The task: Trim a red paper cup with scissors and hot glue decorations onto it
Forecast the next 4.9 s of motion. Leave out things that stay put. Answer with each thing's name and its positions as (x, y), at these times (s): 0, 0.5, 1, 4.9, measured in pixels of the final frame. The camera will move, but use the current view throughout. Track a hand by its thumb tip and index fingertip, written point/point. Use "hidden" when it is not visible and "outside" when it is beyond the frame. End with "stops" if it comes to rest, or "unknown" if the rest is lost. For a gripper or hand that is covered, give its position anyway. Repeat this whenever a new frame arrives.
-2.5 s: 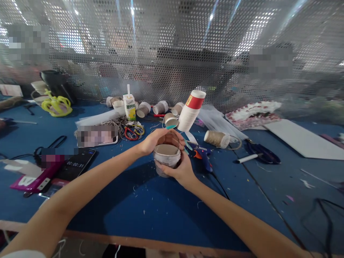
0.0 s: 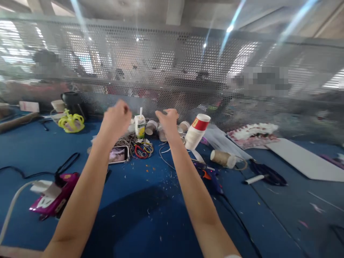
left hand: (132, 114)/(131, 111) (165, 147)/(167, 141) (205, 131)/(196, 117) unknown
right hand: (155, 112)/(162, 111) (203, 122)/(216, 115) (197, 125)/(204, 120) (195, 136)/(200, 129)

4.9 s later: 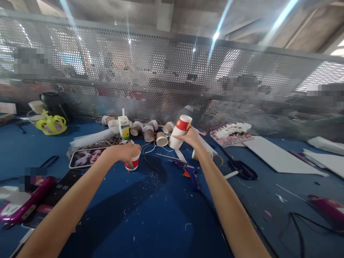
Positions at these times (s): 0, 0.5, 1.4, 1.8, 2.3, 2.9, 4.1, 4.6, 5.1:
twine-wrapped paper cup: (149, 133) (149, 133) (153, 127) (159, 130) (145, 143) stops
stack of paper cups: (180, 133) (185, 132) (196, 131) stops
red paper cup: hidden hidden (133, 158) (135, 158) (142, 157) (150, 156) (150, 160) stops

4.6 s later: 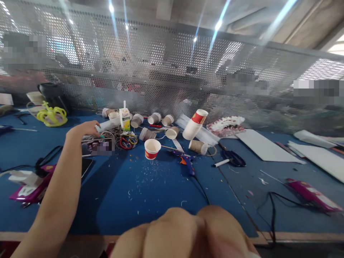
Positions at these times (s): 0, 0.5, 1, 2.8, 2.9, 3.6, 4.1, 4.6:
length of twine: hidden hidden hidden (158, 143) (151, 140) (161, 157) (143, 174) (125, 157)
left hand: (103, 132)/(101, 129) (97, 117)/(98, 115) (139, 114)/(148, 108) (160, 125)/(161, 132) (152, 118)/(155, 126) (129, 150)/(132, 153) (127, 157)/(129, 160) (135, 149)/(141, 135)

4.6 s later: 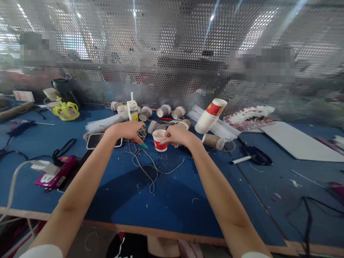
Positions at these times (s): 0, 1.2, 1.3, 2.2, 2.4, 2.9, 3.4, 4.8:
red paper cup: (161, 140) (163, 172) (162, 171) (163, 170) (163, 170) (163, 165) (160, 155) (163, 158)
red and yellow handled scissors: (137, 135) (137, 135) (137, 133) (131, 121) (140, 109) (154, 100) (183, 135) (189, 148)
left hand: (143, 144)/(149, 130) (163, 186)/(167, 157) (163, 185)/(166, 156) (163, 182)/(168, 156) (164, 182)/(168, 156) (165, 179)/(166, 151) (157, 150)/(150, 134) (105, 139)/(107, 133)
right hand: (161, 144)/(166, 143) (143, 128)/(144, 124) (144, 127)/(146, 123) (137, 127)/(140, 114) (141, 113)/(144, 107) (150, 98)/(154, 86) (177, 132)/(181, 121) (180, 142)/(182, 137)

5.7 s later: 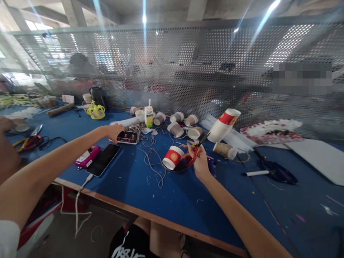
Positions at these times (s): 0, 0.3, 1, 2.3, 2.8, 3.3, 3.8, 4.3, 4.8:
red paper cup: (173, 158) (173, 158) (173, 158) (156, 161) (158, 161) (159, 164) stops
red and yellow handled scissors: (195, 152) (192, 153) (191, 152) (195, 155) (178, 169) (179, 172) stops
right hand: (188, 145)/(190, 143) (185, 147)/(187, 145) (182, 150)/(186, 144) (194, 157)/(199, 153) (177, 168)/(180, 162) (181, 170)/(181, 169) (182, 169)/(183, 171) (179, 171)/(179, 171) (177, 170)/(181, 171)

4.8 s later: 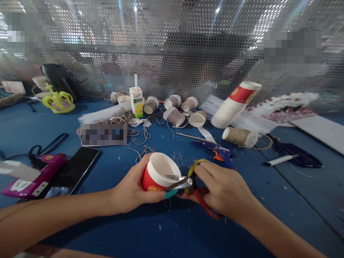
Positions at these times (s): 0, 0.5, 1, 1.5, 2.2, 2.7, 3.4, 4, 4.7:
red paper cup: (161, 175) (157, 177) (157, 177) (157, 179) (158, 178) (159, 179) (161, 182) (153, 165) (156, 168)
red and yellow handled scissors: (193, 184) (188, 187) (188, 186) (188, 189) (187, 191) (186, 191) (185, 197) (212, 173) (191, 181)
left hand: (168, 195)/(163, 161) (168, 190)/(163, 163) (167, 190)/(162, 165) (167, 193)/(163, 171) (165, 193)/(161, 169) (164, 192)/(160, 166) (160, 195)/(160, 166) (161, 172)/(154, 156) (164, 181)/(156, 159)
right hand: (190, 179)/(195, 178) (174, 196)/(190, 188) (173, 196)/(189, 190) (174, 192)/(190, 193) (172, 196)/(188, 192) (171, 204)/(185, 194) (171, 214)/(184, 203) (205, 146)/(193, 171) (188, 180)/(192, 179)

